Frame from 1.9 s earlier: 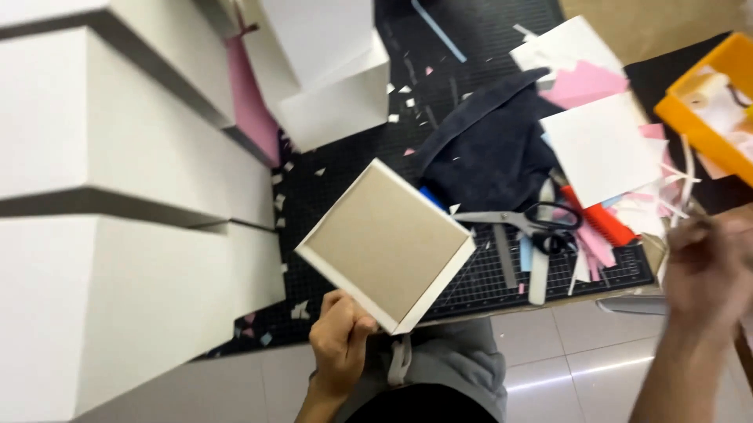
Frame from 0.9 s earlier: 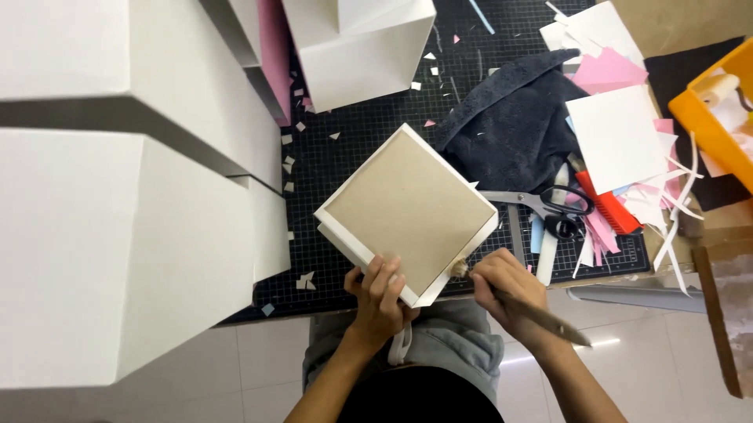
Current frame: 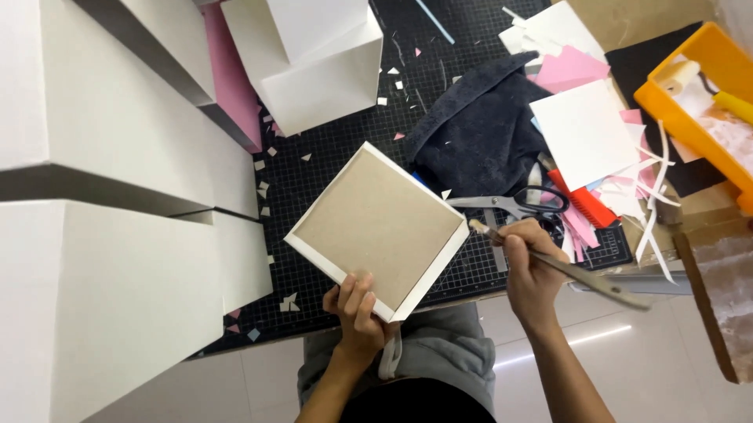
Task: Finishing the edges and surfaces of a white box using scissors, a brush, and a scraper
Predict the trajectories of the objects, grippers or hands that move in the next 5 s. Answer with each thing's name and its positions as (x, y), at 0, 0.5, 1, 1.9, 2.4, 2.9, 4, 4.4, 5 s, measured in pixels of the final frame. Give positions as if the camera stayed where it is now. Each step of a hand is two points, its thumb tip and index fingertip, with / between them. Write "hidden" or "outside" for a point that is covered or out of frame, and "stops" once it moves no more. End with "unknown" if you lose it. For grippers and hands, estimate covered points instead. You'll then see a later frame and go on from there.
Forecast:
white box with brown cardboard panel: (376, 230) (380, 230) (377, 229) (364, 241) (372, 234) (380, 227) (396, 224) stops
wooden-handled glue brush: (555, 264) (524, 327) (472, 361) outside outside (728, 143) (538, 334) (561, 279) (497, 346)
left hand: (397, 322)/(374, 298) (393, 301)/(372, 302) (393, 302)/(371, 300) (314, 191)/(298, 192) unknown
right hand: (502, 237)/(494, 243) (464, 301)/(455, 300) (428, 344)/(423, 329) (714, 169)/(712, 170) outside (720, 121)/(715, 132) (474, 294)/(471, 299) (507, 253)/(502, 257) (452, 308)/(449, 313)

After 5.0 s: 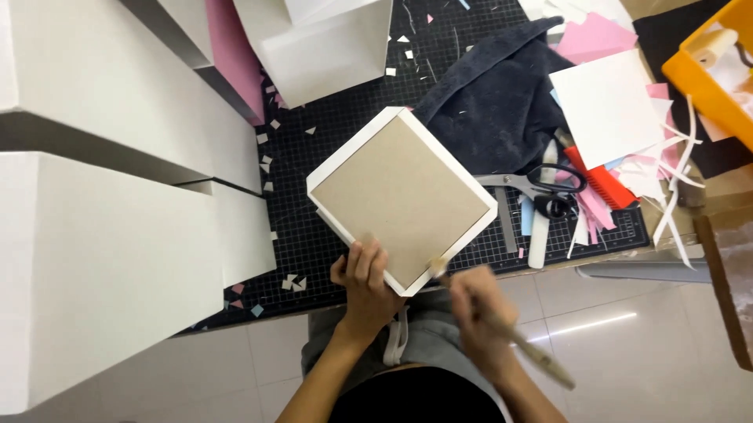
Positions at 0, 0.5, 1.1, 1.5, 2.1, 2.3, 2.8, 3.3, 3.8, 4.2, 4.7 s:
white box with brown cardboard panel: (401, 201) (399, 199) (384, 208) (360, 208) (378, 198) (376, 207) (365, 210) (362, 206) (363, 206) (363, 203) (365, 209)
wooden-handled glue brush: (502, 324) (488, 328) outside hidden hidden hidden hidden hidden hidden hidden hidden
blue and black scraper: (510, 158) (510, 158) (510, 158) (510, 158) (510, 158) (470, 92) (512, 131) (464, 231) (478, 98) (453, 50) (431, 68)
dark gray towel: (494, 103) (494, 103) (494, 103) (494, 103) (521, 78) stops
left hand: (417, 274)/(383, 256) (399, 268)/(382, 253) (397, 283)/(381, 264) (420, 278)/(392, 264) (416, 141)/(403, 120) (413, 143)/(393, 138) (403, 140)/(391, 144) (407, 135)/(405, 138) (388, 142)/(379, 101) (447, 160)/(384, 80) (406, 175)/(367, 81)
right hand: (458, 285)/(454, 290) (440, 305)/(438, 310) (722, 149)/(710, 154) outside (467, 120)/(456, 103) (419, 119)/(442, 90) (469, 168)/(474, 148) (461, 252)/(441, 242) (428, 158)/(441, 118) (417, 112)/(409, 97) (422, 136)/(418, 109)

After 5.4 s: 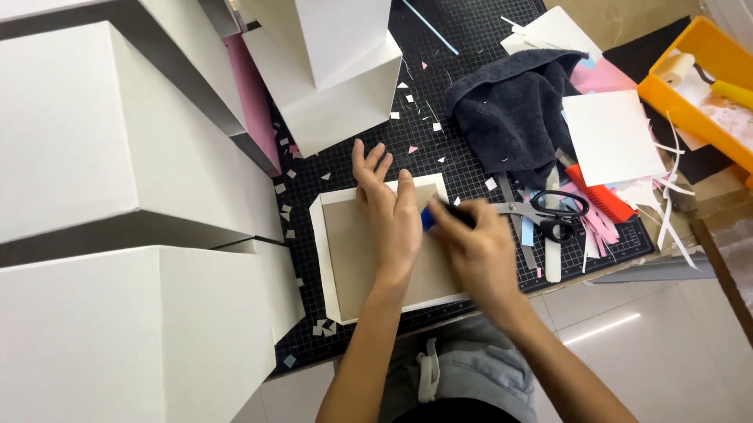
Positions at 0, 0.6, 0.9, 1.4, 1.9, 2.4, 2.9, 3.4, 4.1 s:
blue and black scraper: (442, 216) (435, 258) (437, 269) (462, 295) (443, 241) (448, 286) (444, 215) (457, 175) (474, 160)
left hand: (402, 176)/(356, 143) (407, 175)/(368, 138) (408, 177)/(372, 138) (413, 180)/(381, 141) (410, 185)/(382, 144) (406, 190)/(381, 145) (405, 192)/(373, 143) (402, 187)/(358, 146) (404, 182)/(357, 144)
right hand: (441, 219)/(434, 196) (448, 260)/(441, 237) (450, 274)/(443, 250) (472, 286)/(465, 265) (461, 225)/(455, 205) (467, 266)/(457, 247) (449, 207)/(438, 189) (445, 193)/(431, 178) (443, 162)/(436, 156)

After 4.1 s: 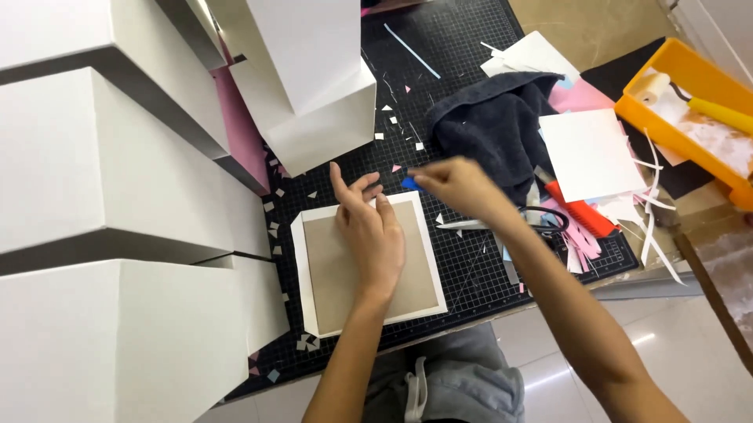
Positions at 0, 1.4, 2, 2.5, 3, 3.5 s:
blue and black scraper: (413, 181) (461, 308) (469, 261) (460, 258) (447, 205) (435, 164)
left hand: (380, 199)/(334, 163) (386, 201)/(356, 159) (385, 193)/(351, 156) stops
right hand: (420, 180)/(415, 174) (471, 307)/(482, 271) (455, 271)/(474, 240) (445, 268)/(471, 235) (432, 215)/(458, 186) (421, 173)/(442, 146)

